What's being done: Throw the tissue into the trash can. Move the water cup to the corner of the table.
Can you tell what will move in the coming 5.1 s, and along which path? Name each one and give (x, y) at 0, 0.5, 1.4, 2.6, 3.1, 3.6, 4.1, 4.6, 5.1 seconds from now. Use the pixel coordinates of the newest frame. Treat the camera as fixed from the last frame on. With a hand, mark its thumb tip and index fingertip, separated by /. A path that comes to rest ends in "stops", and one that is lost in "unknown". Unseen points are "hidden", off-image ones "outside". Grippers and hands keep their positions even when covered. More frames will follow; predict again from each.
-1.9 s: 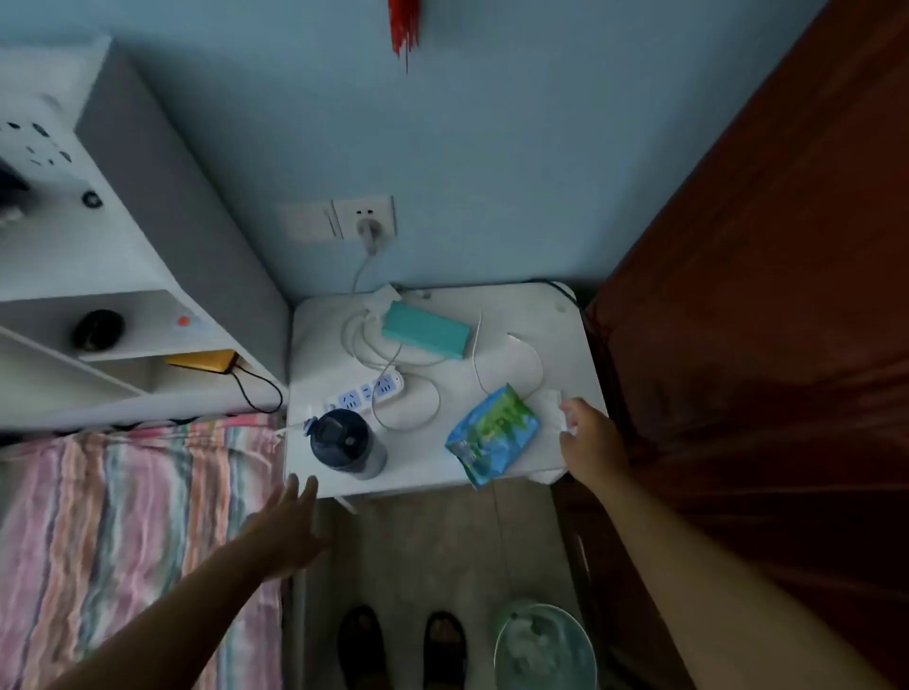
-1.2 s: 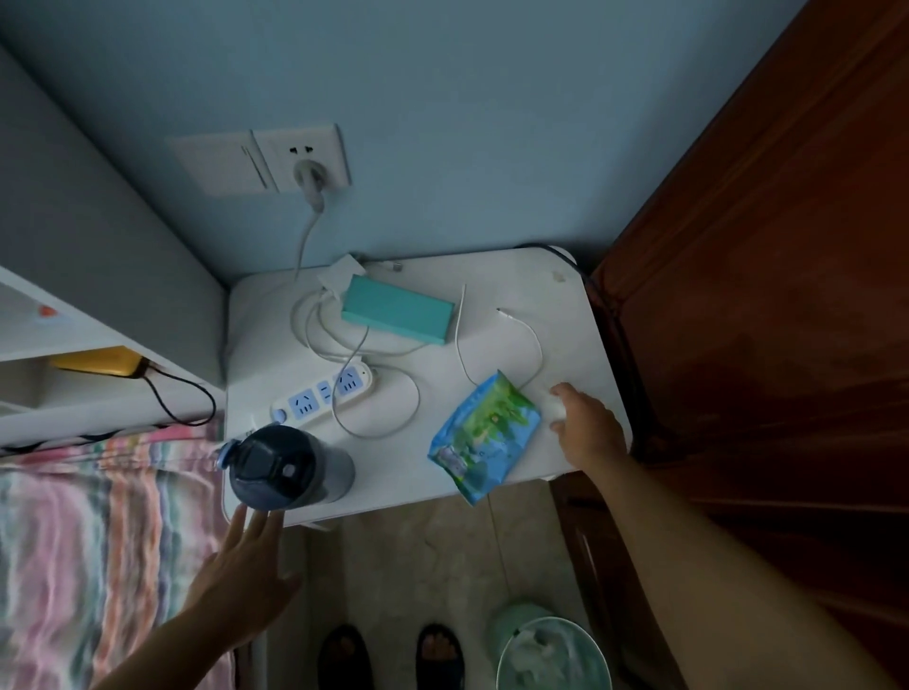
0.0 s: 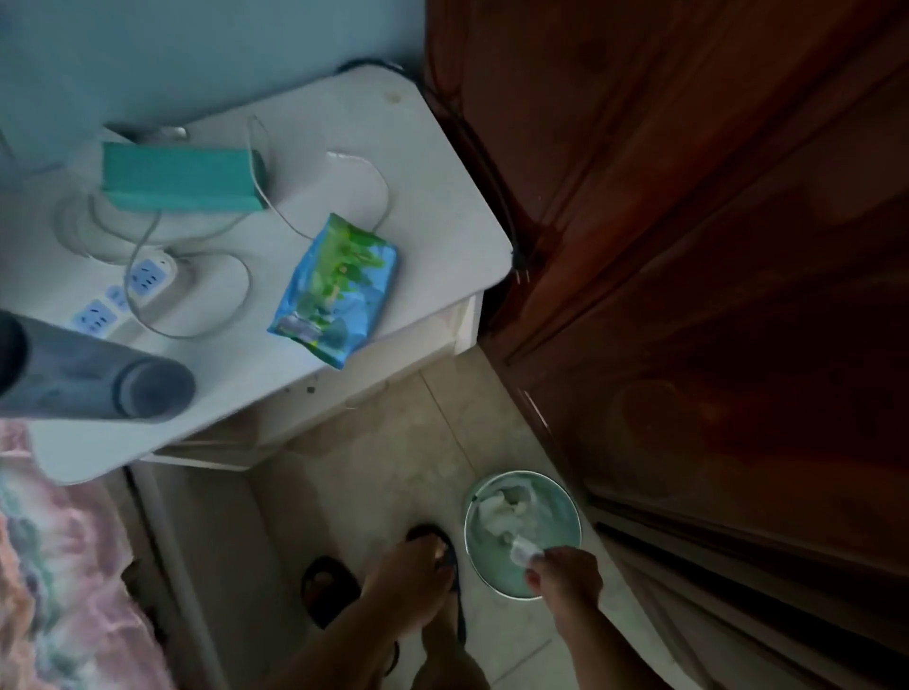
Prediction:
dark blue water bottle: (78, 373) (78, 373) (78, 373) (83, 377) (35, 366) (92, 271) outside outside outside
white charger with cable: (99, 230) (99, 230) (99, 230) (99, 230) (99, 230) (99, 230) (99, 230) (103, 212) (87, 199)
left hand: (448, 561)/(444, 551) (417, 554)/(409, 545) (152, 545)/(156, 511) outside (37, 223)/(13, 212) (95, 213)/(25, 205) (74, 229)/(31, 225) (103, 222)/(40, 238) (73, 214)/(76, 215)
right hand: (518, 566)/(521, 577) (537, 552)/(537, 551) (342, 480)/(342, 447) outside outside (7, 297)/outside outside outside (202, 186)/(218, 117)

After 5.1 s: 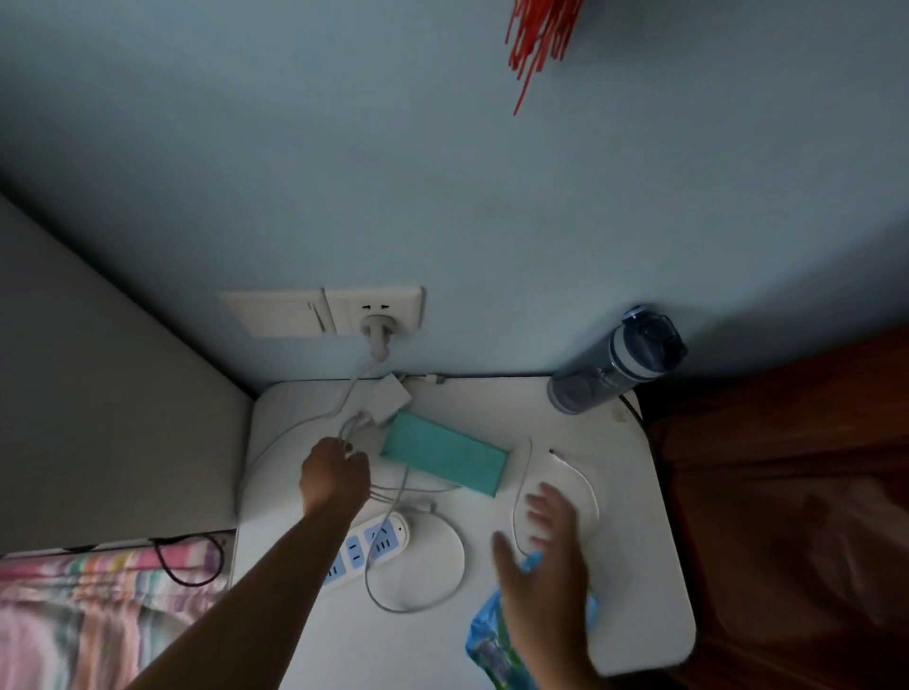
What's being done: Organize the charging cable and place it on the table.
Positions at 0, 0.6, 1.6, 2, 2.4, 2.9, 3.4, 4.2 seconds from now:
white charger with cable: (362, 434) (330, 475) (229, 542) (231, 534) (234, 524) (238, 507) (272, 501) (330, 509)
teal power bank: (445, 452) (416, 452) (424, 416) (424, 425) (446, 430) (461, 440) stops
left hand: (355, 459)/(351, 450) (316, 497)/(334, 499) (217, 570)/(252, 598) unknown
right hand: (496, 541)/(533, 490) (444, 486)/(441, 425) (424, 453)/(452, 418) (411, 456)/(441, 427) (458, 467)/(468, 422) (526, 496)/(577, 536) (504, 513)/(493, 512) (400, 547)/(369, 503)

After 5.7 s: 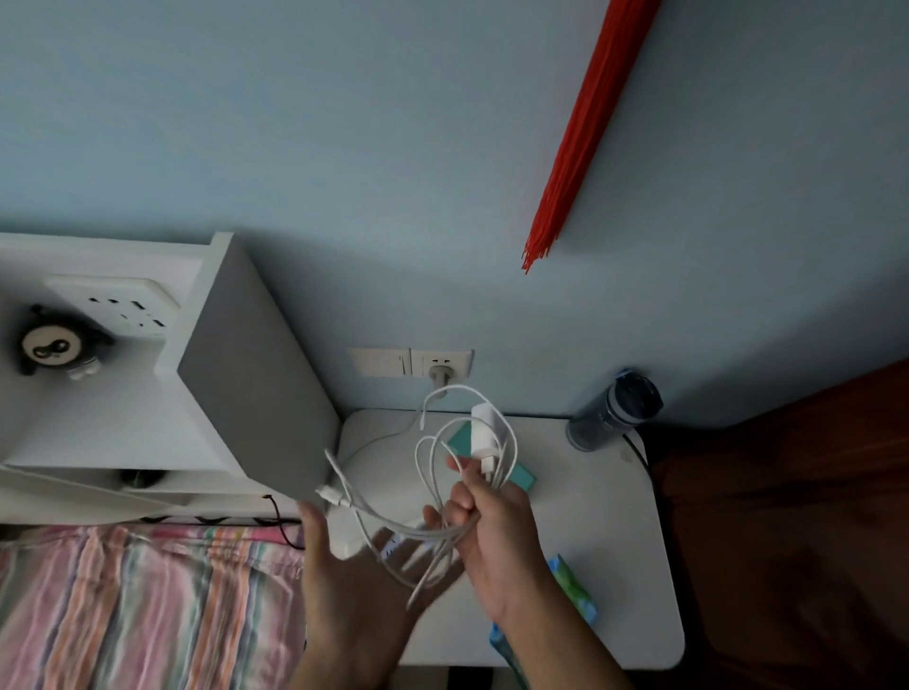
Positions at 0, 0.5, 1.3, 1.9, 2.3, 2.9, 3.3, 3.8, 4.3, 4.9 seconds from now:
white charger with cable: (440, 491) (416, 511) (398, 506) (409, 502) (414, 502) (405, 457) (389, 447) (389, 450) (390, 462) (382, 461)
left hand: (312, 490)/(418, 500) (441, 462)/(466, 498) (418, 520)/(416, 500) (436, 496)/(432, 492) (443, 502)/(434, 490) (421, 460)/(404, 443) (399, 451)/(372, 407) (425, 485)/(385, 436) (386, 487)/(365, 506) (394, 516)/(356, 470)
right hand: (463, 468)/(442, 461) (430, 522)/(415, 511) (467, 504)/(478, 446) (405, 476)/(417, 481) (443, 480)/(465, 475) (471, 572)/(478, 544) (466, 555)/(469, 533) (451, 576)/(454, 562) (449, 577)/(450, 555) (405, 513)/(406, 445)

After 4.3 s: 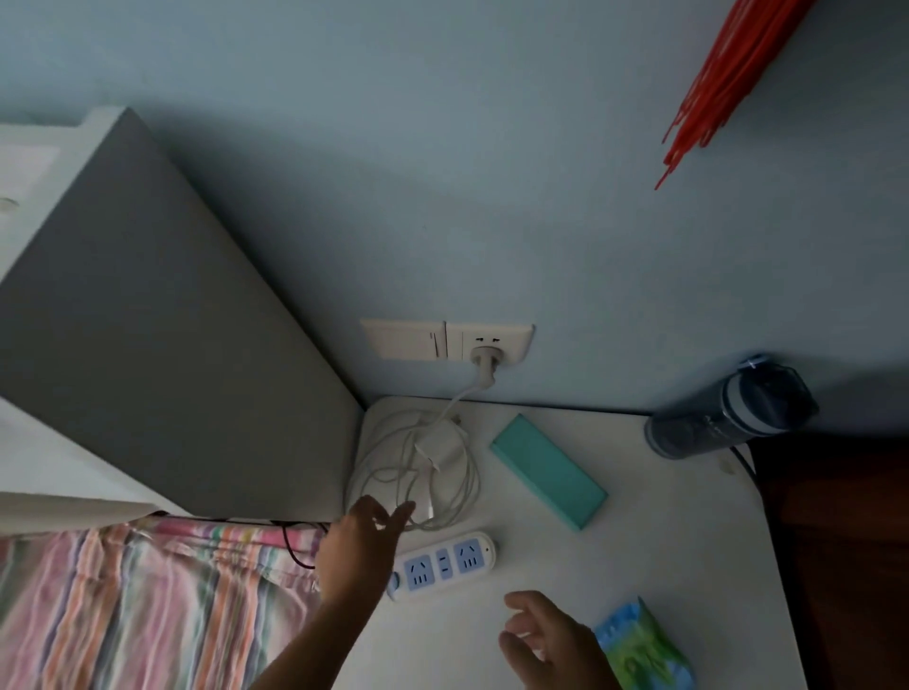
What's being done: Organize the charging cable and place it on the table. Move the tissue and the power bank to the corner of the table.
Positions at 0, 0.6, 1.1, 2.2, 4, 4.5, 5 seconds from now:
teal power bank: (548, 471) (548, 471) (548, 471) (544, 460) (514, 422) stops
blue-green tissue pack: (642, 652) (642, 652) (642, 652) (642, 652) hidden hidden (634, 488)
left hand: (414, 501)/(388, 522) (424, 536)/(377, 476) (414, 501)/(384, 456) (503, 539)/(503, 495) unknown
right hand: (496, 635)/(497, 599) (439, 533)/(440, 447) (449, 504)/(436, 429) (558, 512)/(578, 468) unknown

